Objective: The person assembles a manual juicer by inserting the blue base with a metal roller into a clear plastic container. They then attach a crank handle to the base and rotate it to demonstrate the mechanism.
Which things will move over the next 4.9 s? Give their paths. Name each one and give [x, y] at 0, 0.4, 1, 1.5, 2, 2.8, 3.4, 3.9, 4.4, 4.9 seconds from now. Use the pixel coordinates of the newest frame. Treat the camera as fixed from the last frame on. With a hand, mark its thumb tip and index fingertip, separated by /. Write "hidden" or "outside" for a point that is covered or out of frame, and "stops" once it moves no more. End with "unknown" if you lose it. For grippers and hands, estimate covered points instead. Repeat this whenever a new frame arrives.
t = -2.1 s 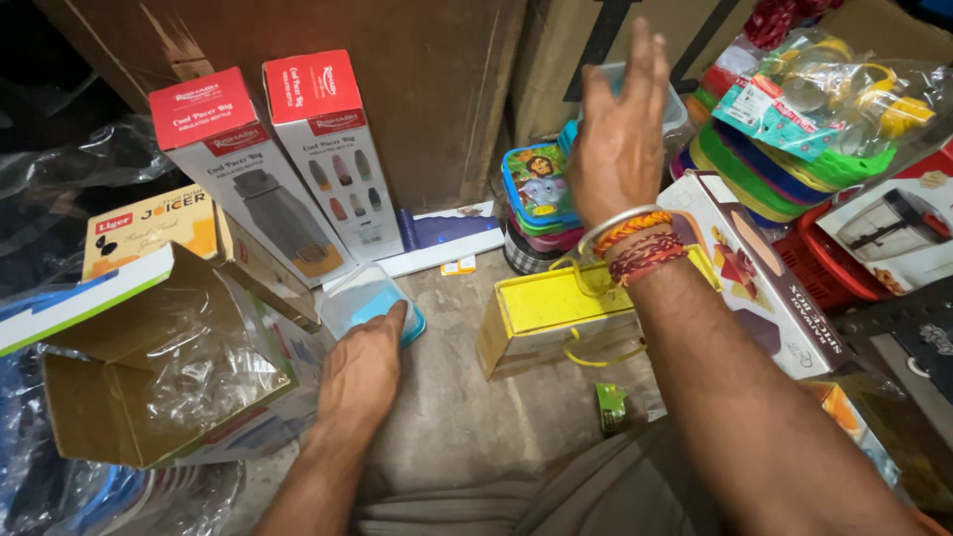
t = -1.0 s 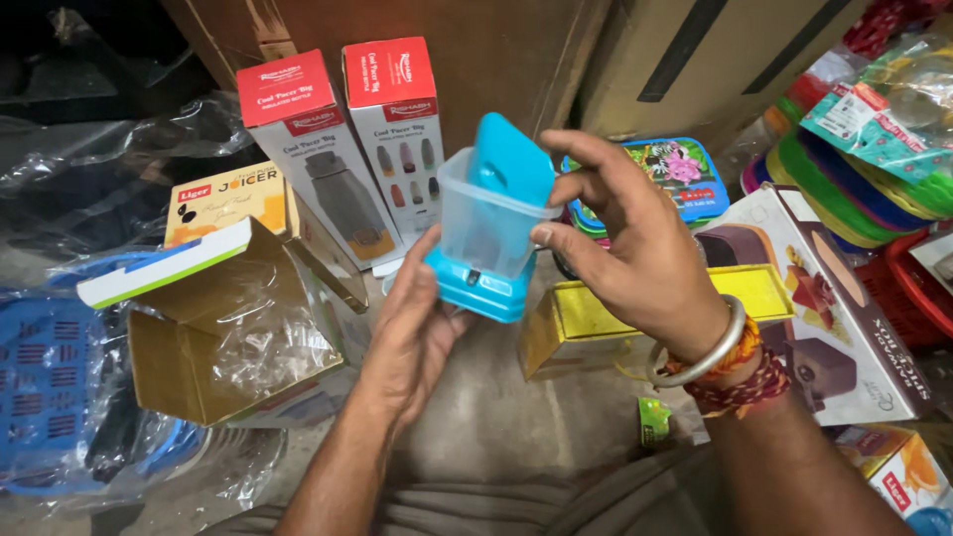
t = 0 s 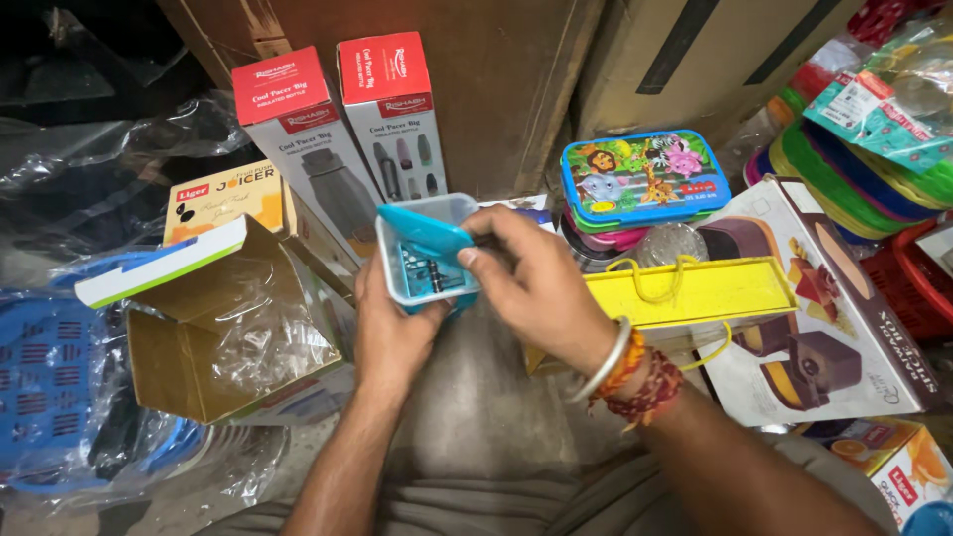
clear plastic hopper with blue base and crank: [427, 261] [427, 267] [415, 273] [349, 258] stops
blue square plastic lid: [427, 235] [427, 237] [442, 221] [395, 245] [418, 279] [411, 268] [388, 280] [381, 309] [379, 284] [381, 298]
left hand: [446, 301]/[394, 237] [434, 300]/[361, 240] [419, 302]/[345, 230] [327, 250]/[377, 195] [348, 249]/[445, 228] [334, 249]/[415, 208] [255, 243]/[409, 204] [280, 260]/[426, 255] [267, 237]/[392, 206] [263, 235]/[407, 221]
right hand: [466, 256]/[464, 237] [460, 255]/[458, 244] [475, 236]/[471, 222] [411, 351]/[395, 317] [397, 365]/[382, 269] [411, 344]/[396, 290] [405, 351]/[382, 322] [364, 404]/[357, 290] [385, 380]/[377, 340] [384, 392]/[393, 261]

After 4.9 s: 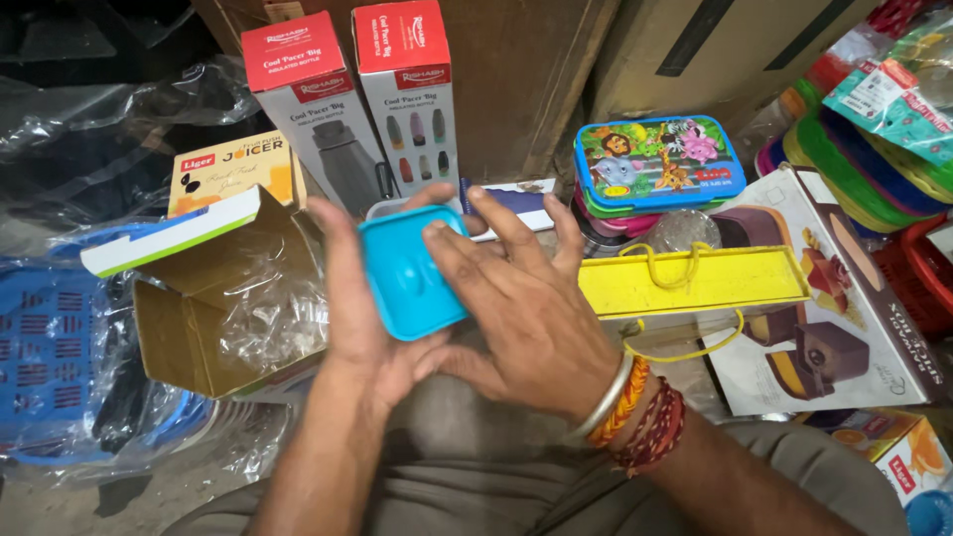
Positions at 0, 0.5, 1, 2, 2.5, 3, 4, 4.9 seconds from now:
blue square plastic lid: [418, 271] [414, 261] [423, 258] [432, 248] [390, 345] [394, 355] [517, 210] [491, 228]
left hand: [302, 203]/[443, 194] [299, 204]/[426, 192] [303, 214]/[429, 220] [391, 222]/[485, 188] [349, 250]/[437, 205] [341, 268]/[437, 223] [491, 243]/[464, 168] [427, 198]/[455, 192]
right hand: [420, 365]/[434, 234] [408, 393]/[408, 286] [449, 313]/[426, 261] [403, 262]/[441, 159] [362, 234]/[403, 160] [396, 192]/[421, 151] [525, 187]/[521, 157] [489, 243]/[473, 200]

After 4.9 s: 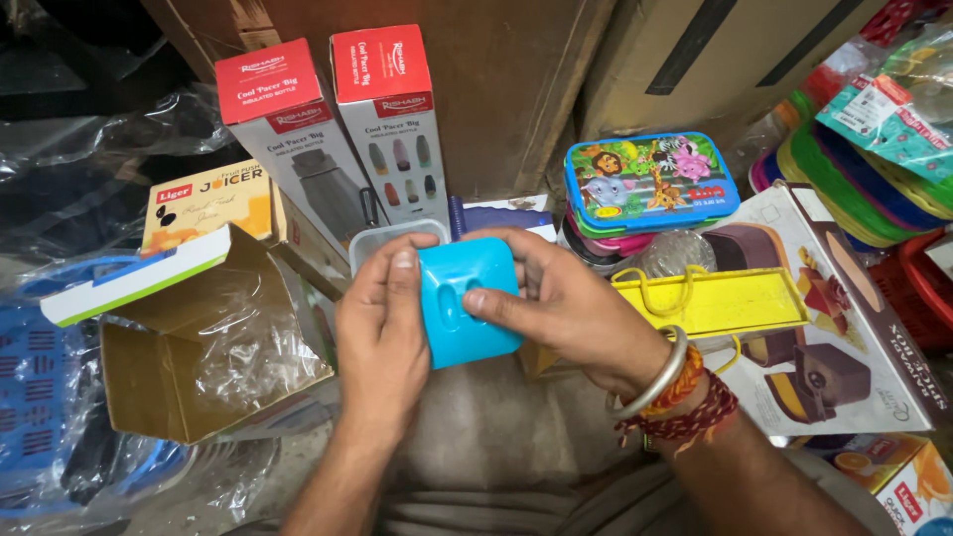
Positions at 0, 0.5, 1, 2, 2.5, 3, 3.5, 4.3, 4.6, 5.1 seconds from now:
clear plastic hopper with blue base and crank: [390, 246] [390, 246] [407, 281] [445, 266] [440, 270] [429, 264] [484, 267] [430, 300] [433, 298] [408, 281]
blue square plastic lid: [468, 302] [589, 217] [648, 166] [623, 183] stops
left hand: [406, 254]/[436, 243] [403, 265]/[381, 235] [460, 313]/[388, 258] [486, 348]/[390, 243] [442, 317]/[409, 240] [407, 292]/[421, 259] [484, 361]/[420, 250] [414, 299]/[393, 251] [411, 296]/[399, 246] [406, 284]/[353, 247]
right hand: [470, 303]/[455, 252] [587, 205]/[584, 178] [632, 204]/[666, 132] [504, 333]/[477, 272] [546, 265]/[536, 212] [514, 292]/[502, 238] [480, 329]/[515, 206] [461, 331]/[479, 272] [474, 316]/[477, 256] [487, 333]/[490, 318]

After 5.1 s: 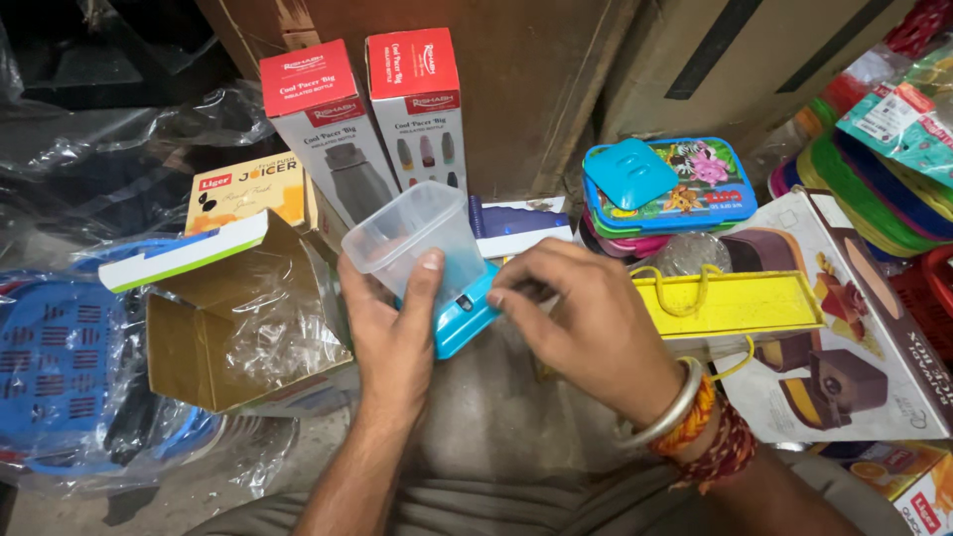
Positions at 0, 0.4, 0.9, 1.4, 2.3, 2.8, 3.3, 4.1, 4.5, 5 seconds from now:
clear plastic hopper with blue base and crank: [427, 268] [419, 259] [419, 251] [415, 249] [422, 252] [435, 261] [505, 210] [464, 256] [490, 262] [481, 268]
left hand: [430, 258]/[383, 226] [441, 273]/[359, 226] [457, 283]/[359, 229] [459, 285]/[350, 231] [466, 292]/[359, 234] [421, 264]/[399, 224] [420, 263]/[377, 226] [434, 263]/[441, 227] [475, 310]/[467, 230] [427, 265]/[473, 248]
right hand: [501, 299]/[504, 287] [486, 302]/[492, 290] [486, 297]/[499, 288] [488, 296]/[505, 291] [491, 308]/[501, 293] [457, 343]/[493, 226] [523, 259]/[560, 188] [527, 258]/[518, 234] [551, 237]/[542, 194] [540, 241]/[529, 216]

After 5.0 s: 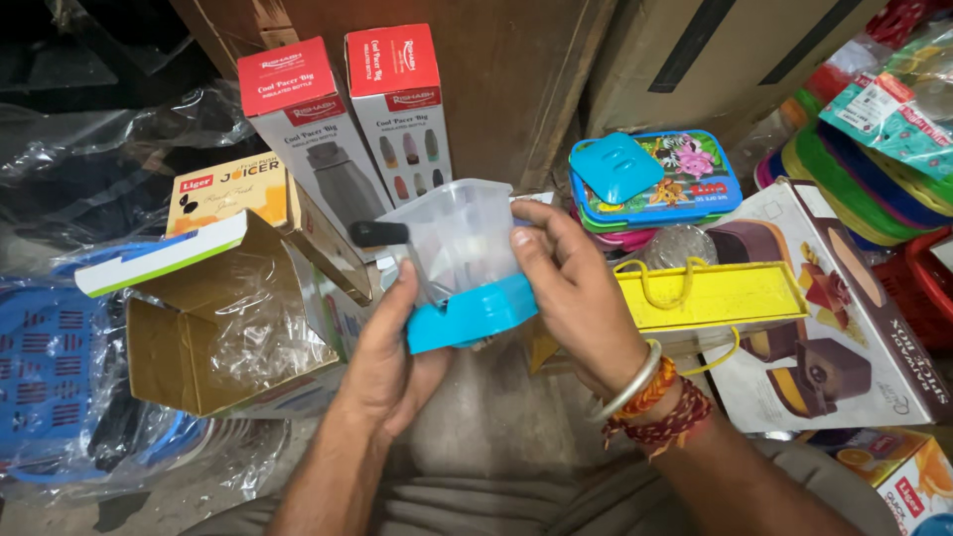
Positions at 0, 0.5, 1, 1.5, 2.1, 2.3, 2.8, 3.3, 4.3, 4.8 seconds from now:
clear plastic hopper with blue base and crank: [460, 265] [409, 255] [412, 254] [410, 248] [386, 234] [394, 238] [432, 246] [463, 202] [470, 257] [412, 234]
left hand: [405, 264]/[453, 245] [443, 260]/[362, 242] [465, 281]/[356, 252] [459, 283]/[358, 235] [439, 266]/[330, 230] [445, 271]/[344, 232] [478, 287]/[386, 226] [464, 275]/[354, 206] [411, 266]/[455, 253] [389, 252]/[413, 238]
right hand: [518, 238]/[508, 212] [496, 266]/[497, 195] [523, 233]/[513, 214] [528, 239]/[534, 228] [532, 236]/[491, 229] [582, 190]/[552, 180] [495, 259]/[502, 182] [514, 262]/[509, 240] [537, 229]/[535, 194] [473, 288]/[470, 240]

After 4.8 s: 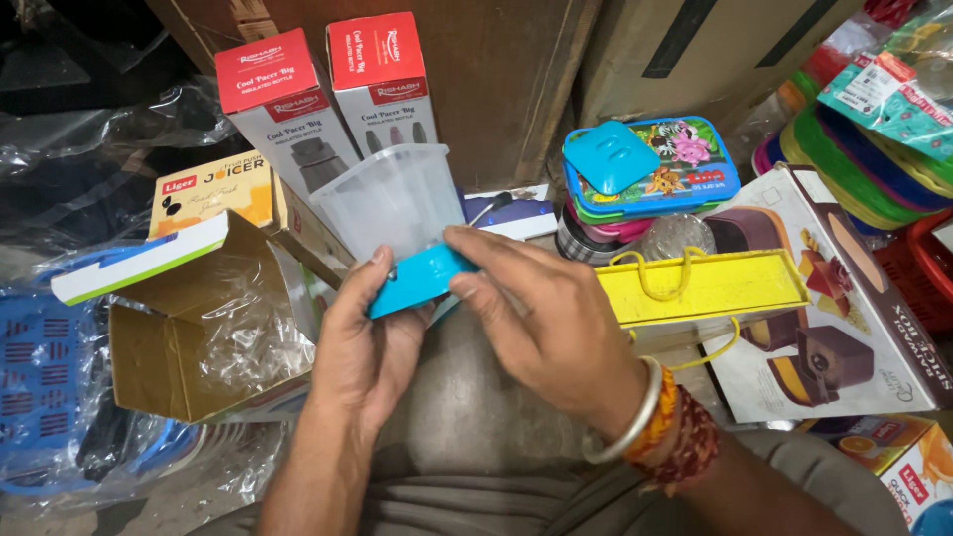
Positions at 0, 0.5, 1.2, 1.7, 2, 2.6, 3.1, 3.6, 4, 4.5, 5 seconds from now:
clear plastic hopper with blue base and crank: [399, 231] [426, 244] [430, 244] [442, 240] [442, 231] [449, 221] [428, 264] [428, 243] [409, 250] [454, 239] [412, 250]
left hand: [377, 250]/[402, 235] [398, 256]/[401, 215] [414, 256]/[405, 224] [380, 241]/[400, 235] [363, 246]/[415, 227] [338, 246]/[343, 226] [418, 261]/[407, 213] [455, 273]/[383, 217] [412, 251]/[372, 224] [416, 254]/[432, 227] [391, 247]/[407, 214]
right hand: [463, 286]/[459, 236] [456, 280]/[480, 224] [454, 286]/[465, 218] [456, 320]/[476, 204] [501, 287]/[483, 196] [507, 281]/[511, 179] [479, 328]/[481, 211] [470, 292]/[489, 200] [421, 354]/[456, 233] [486, 297]/[514, 201] [468, 288]/[466, 252]

